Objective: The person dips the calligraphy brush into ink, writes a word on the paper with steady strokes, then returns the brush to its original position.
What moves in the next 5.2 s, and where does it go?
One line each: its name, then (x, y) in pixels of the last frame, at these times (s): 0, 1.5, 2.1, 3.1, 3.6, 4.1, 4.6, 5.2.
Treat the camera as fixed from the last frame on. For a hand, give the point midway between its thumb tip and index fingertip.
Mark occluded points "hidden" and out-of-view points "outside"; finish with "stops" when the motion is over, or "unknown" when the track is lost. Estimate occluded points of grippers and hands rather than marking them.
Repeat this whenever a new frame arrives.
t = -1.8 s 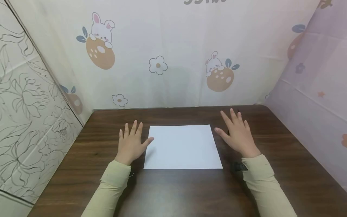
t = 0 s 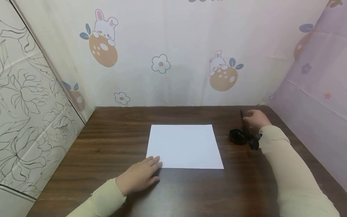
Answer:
dark calligraphy brush: (246, 127) (244, 127) (248, 122) (255, 102) (255, 102) (255, 108) (255, 110) (254, 106)
right hand: (253, 116) (252, 123) (256, 117) (263, 94) (262, 96) (260, 105) (260, 109) (257, 105)

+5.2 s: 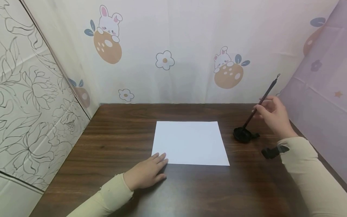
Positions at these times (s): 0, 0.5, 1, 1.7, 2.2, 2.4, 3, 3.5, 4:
dark calligraphy brush: (260, 104) (256, 99) (234, 94) (193, 98) (180, 101) (175, 103) (167, 108) (164, 112) (163, 113)
right hand: (263, 103) (261, 93) (239, 89) (198, 95) (184, 98) (179, 101) (170, 107) (167, 110) (166, 112)

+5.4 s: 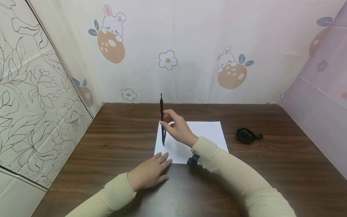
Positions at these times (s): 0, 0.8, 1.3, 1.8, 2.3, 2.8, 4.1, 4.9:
dark calligraphy brush: (163, 121) (169, 104) (168, 108) (170, 111) (171, 114) (172, 116) (174, 114) (176, 110)
right hand: (165, 119) (173, 103) (172, 107) (173, 109) (175, 111) (175, 114) (178, 111) (180, 107)

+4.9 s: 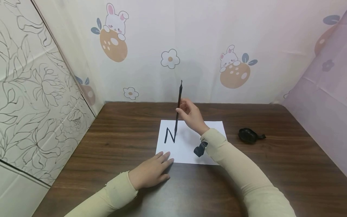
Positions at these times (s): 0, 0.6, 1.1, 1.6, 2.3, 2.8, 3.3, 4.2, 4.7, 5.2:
dark calligraphy brush: (178, 109) (179, 107) (180, 105) (183, 105) (182, 109) (183, 112) (183, 115) (186, 118) (187, 116) (189, 115)
right hand: (182, 106) (183, 103) (184, 101) (188, 103) (186, 108) (186, 110) (187, 114) (190, 118) (191, 115) (192, 113)

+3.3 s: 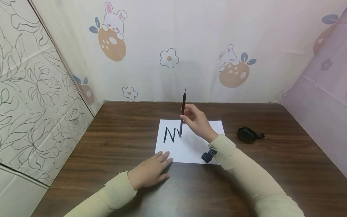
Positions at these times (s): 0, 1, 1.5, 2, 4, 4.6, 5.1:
dark calligraphy brush: (182, 115) (186, 118) (187, 116) (188, 114) (192, 106) (193, 107) (192, 110)
right hand: (187, 114) (189, 117) (191, 114) (192, 113) (196, 103) (198, 106) (196, 108)

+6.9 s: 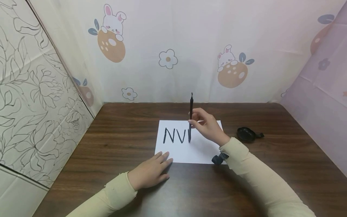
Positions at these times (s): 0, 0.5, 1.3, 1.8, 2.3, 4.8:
dark calligraphy brush: (191, 119) (195, 113) (202, 106) (201, 108) (200, 110) (203, 106)
right hand: (195, 119) (199, 112) (207, 105) (205, 108) (204, 109) (208, 106)

